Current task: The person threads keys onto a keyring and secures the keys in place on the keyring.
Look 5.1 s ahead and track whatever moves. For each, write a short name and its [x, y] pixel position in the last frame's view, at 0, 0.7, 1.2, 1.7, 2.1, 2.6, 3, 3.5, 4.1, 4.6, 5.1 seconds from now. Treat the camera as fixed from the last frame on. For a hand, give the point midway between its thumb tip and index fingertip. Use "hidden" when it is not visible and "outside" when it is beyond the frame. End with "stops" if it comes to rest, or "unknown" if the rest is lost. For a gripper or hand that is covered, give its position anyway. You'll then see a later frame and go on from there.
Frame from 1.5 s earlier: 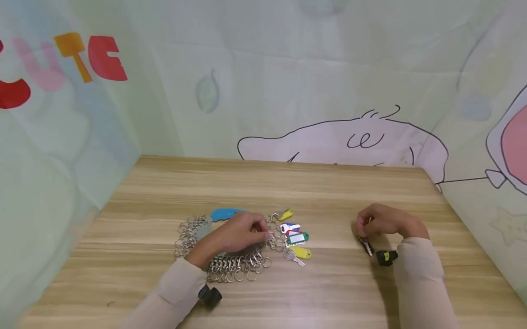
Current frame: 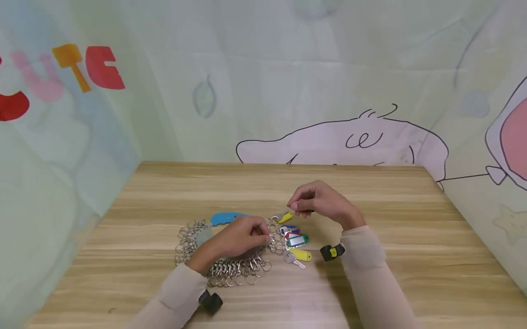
key with black tag: [291, 209] [273, 226] [273, 227] [273, 227] [273, 228] [274, 228] [276, 225] [275, 224] [276, 222] [277, 217] [279, 216]
right hand: [281, 205] [265, 229] [264, 232] [263, 232] [263, 231] [266, 231] [268, 227] [265, 228] stops

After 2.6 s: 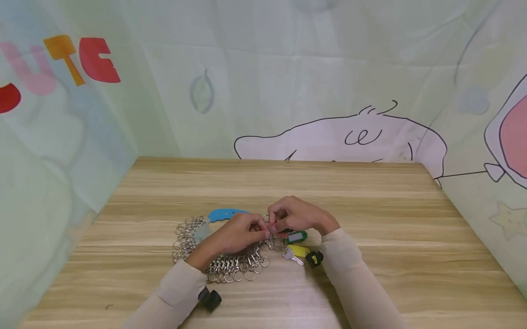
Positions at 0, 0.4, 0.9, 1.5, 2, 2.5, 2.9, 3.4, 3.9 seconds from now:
key with black tag: [273, 225] [275, 222] [273, 221] [275, 219] stops

